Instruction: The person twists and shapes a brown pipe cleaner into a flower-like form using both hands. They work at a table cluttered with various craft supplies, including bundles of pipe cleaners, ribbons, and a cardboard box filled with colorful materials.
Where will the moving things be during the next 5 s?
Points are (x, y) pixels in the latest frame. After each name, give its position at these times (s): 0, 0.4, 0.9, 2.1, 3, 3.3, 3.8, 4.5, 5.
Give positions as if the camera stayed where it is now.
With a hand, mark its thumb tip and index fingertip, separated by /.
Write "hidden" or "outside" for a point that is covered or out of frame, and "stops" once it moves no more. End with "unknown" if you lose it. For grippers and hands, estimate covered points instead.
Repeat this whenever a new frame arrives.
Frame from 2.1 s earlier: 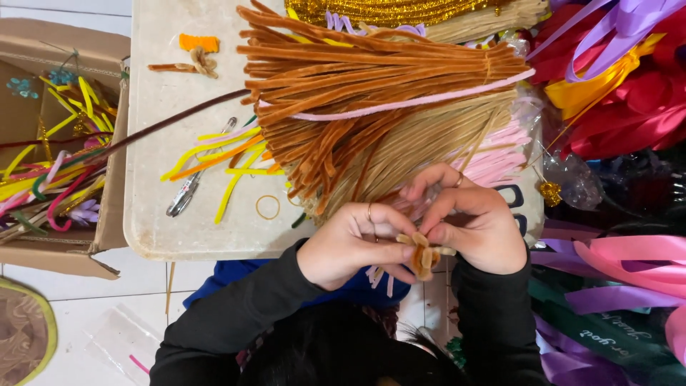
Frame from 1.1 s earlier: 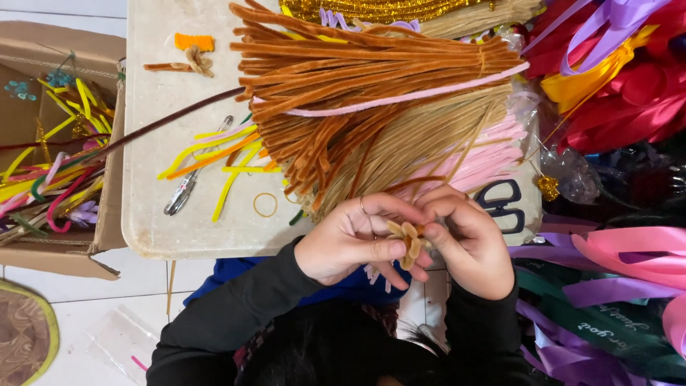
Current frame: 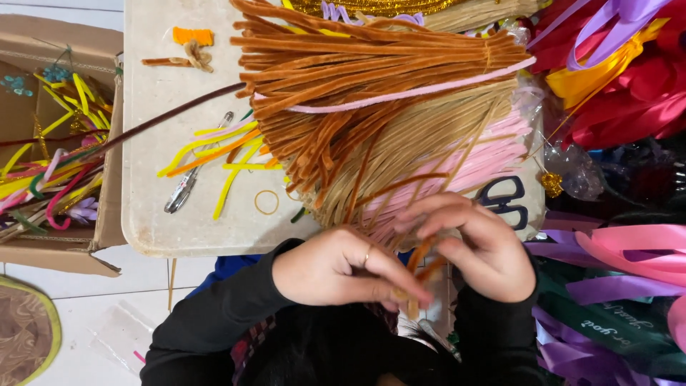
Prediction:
tan and brown pipe cleaner flower: (409, 300) (410, 274) (416, 306) (407, 300) (401, 307) (397, 253) (392, 257) (395, 244) (393, 246)
left hand: (402, 300)/(426, 300) (402, 284)/(431, 269) (411, 303)/(435, 307) (406, 303)/(425, 300) (399, 312)/(426, 305) (392, 263)/(408, 241) (391, 259)/(398, 241) (401, 251)/(405, 231) (394, 246)/(400, 229)
right hand: (438, 236)/(420, 236) (427, 242)/(419, 244) (410, 252)/(414, 255) (411, 263)/(406, 258) (419, 271)/(415, 252) (430, 258)/(432, 245) (404, 241)/(402, 229) (410, 230)/(406, 232) (398, 232)/(400, 225)

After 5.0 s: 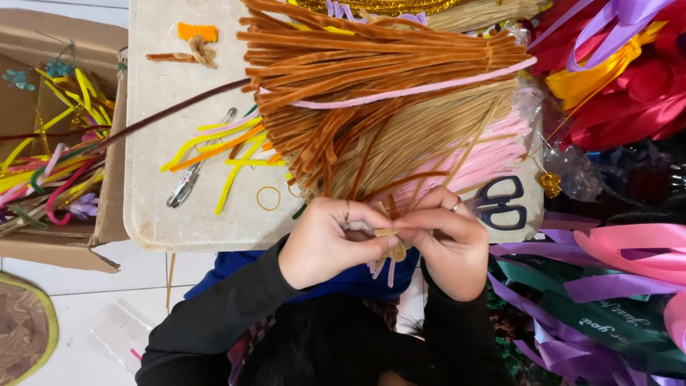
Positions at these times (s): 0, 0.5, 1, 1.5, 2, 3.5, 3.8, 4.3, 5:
tan and brown pipe cleaner flower: (392, 242) (397, 213) (397, 208) (405, 224) (405, 210) (396, 259) (394, 265) (390, 285) (389, 296)
left hand: (394, 242)/(400, 225) (393, 217)/(391, 200) (395, 226)/(396, 197) (403, 229)/(405, 204) (402, 213)/(398, 196) (398, 259)/(402, 246) (408, 271)/(408, 257) (393, 278)/(400, 277) (386, 282)/(391, 276)
right hand: (398, 228)/(400, 222) (401, 218)/(406, 220) (414, 208)/(420, 210) (420, 217)/(420, 213) (410, 200)/(419, 198) (409, 259)/(401, 236) (398, 267)/(388, 260) (384, 252)/(389, 252) (414, 293)/(414, 286)

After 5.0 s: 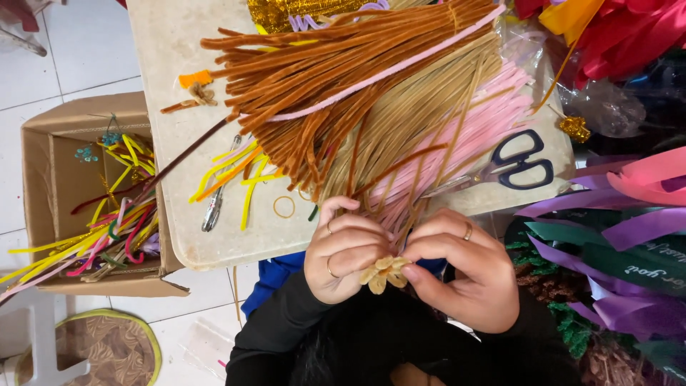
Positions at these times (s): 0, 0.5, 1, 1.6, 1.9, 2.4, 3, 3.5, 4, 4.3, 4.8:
tan and brown pipe cleaner flower: (385, 272) (384, 284) (384, 244) (365, 230) (365, 235) (361, 243) (360, 249) (353, 248) (372, 240) (372, 235) (360, 246)
left hand: (381, 260)/(388, 254) (379, 273)/(389, 274) (377, 236)/(385, 234) (369, 228)/(375, 218) (371, 234)/(372, 220) (373, 239)/(370, 234) (363, 252)/(359, 238) (369, 242)/(351, 234) (369, 234)/(370, 221) (370, 227)/(370, 228) (366, 233)/(364, 236)
right hand: (404, 265)/(406, 259) (407, 270)/(405, 263) (396, 240)/(396, 236) (400, 242)/(387, 219) (378, 243)/(382, 234) (378, 245)/(378, 237) (369, 255)/(371, 250) (384, 258)/(373, 238) (375, 217)/(365, 214) (419, 210)/(402, 199) (374, 236)/(371, 246)

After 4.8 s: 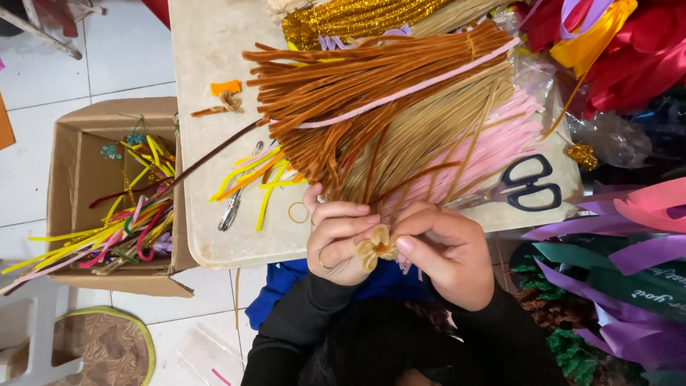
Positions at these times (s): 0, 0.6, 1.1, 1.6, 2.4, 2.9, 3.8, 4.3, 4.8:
tan and brown pipe cleaner flower: (378, 248) (387, 240) (388, 250) (397, 265) (392, 309) (392, 276) (395, 257) (394, 243) (390, 233)
left hand: (384, 235)/(382, 239) (392, 239)/(399, 222) (387, 239)/(401, 233) (387, 262)/(406, 257) (380, 306)/(402, 303) (378, 271)/(388, 274) (381, 256)/(396, 249) (393, 229)/(400, 224) (393, 225)/(396, 217)
right hand: (393, 238)/(389, 248) (402, 221)/(397, 219) (393, 234)/(390, 227) (398, 247)/(365, 231) (393, 284)/(386, 290) (411, 233)/(377, 229) (399, 261)/(380, 205) (403, 230)/(409, 221) (395, 246)/(404, 222)

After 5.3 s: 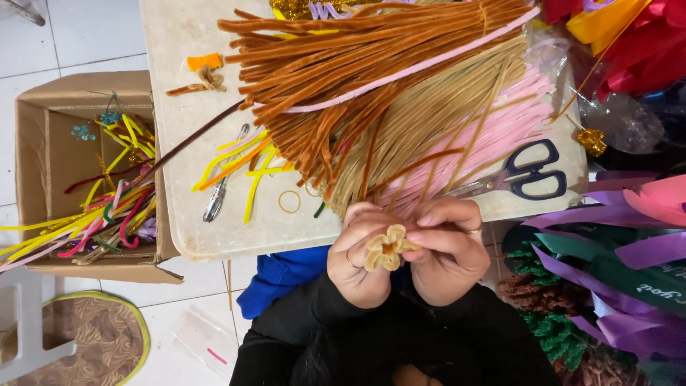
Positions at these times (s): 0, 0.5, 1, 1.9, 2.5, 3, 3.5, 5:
tan and brown pipe cleaner flower: (388, 248) (383, 247) (390, 255) (382, 260) (402, 259) (364, 243) (364, 242) (348, 219)
left hand: (398, 247)/(404, 241) (401, 252)/(401, 242) (397, 258)/(399, 255) (387, 263)/(395, 261) (405, 254)/(409, 251) (370, 259)/(371, 216) (371, 238)/(370, 218) (334, 221)/(362, 205)
right hand: (403, 250)/(409, 234) (395, 261)/(399, 239) (415, 292)/(418, 260) (413, 285)/(423, 240) (408, 278)/(407, 249) (362, 257)/(380, 242) (363, 248)/(374, 244) (418, 201)/(412, 176)

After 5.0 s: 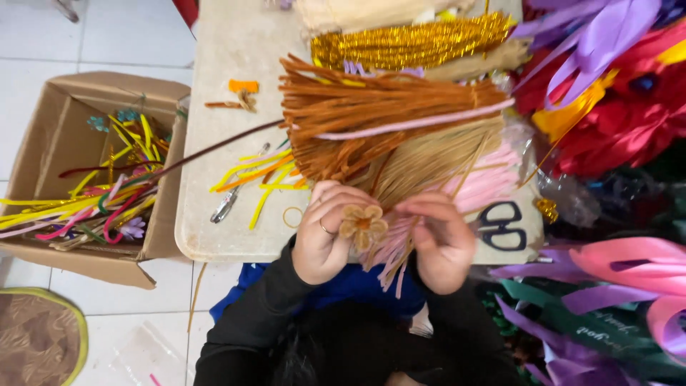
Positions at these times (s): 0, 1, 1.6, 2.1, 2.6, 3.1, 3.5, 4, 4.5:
tan and brown pipe cleaner flower: (362, 225) (398, 210) (386, 175) (394, 196) (401, 220) (406, 239) (415, 255) (410, 232) (414, 248)
left hand: (354, 223)/(373, 217) (405, 220)/(404, 219) (411, 187)/(402, 181) (405, 212)/(398, 206) (416, 235)/(407, 223) (422, 243)/(412, 240) (429, 262)/(418, 254) (416, 247)/(418, 236) (417, 251)/(417, 246)
right hand: (416, 224)/(412, 204) (394, 216)/(400, 215) (388, 203)/(415, 185) (419, 213)/(413, 193) (408, 217)/(416, 210) (404, 224)/(414, 225) (411, 237)/(422, 231) (435, 243)/(433, 232) (430, 244)/(435, 234)

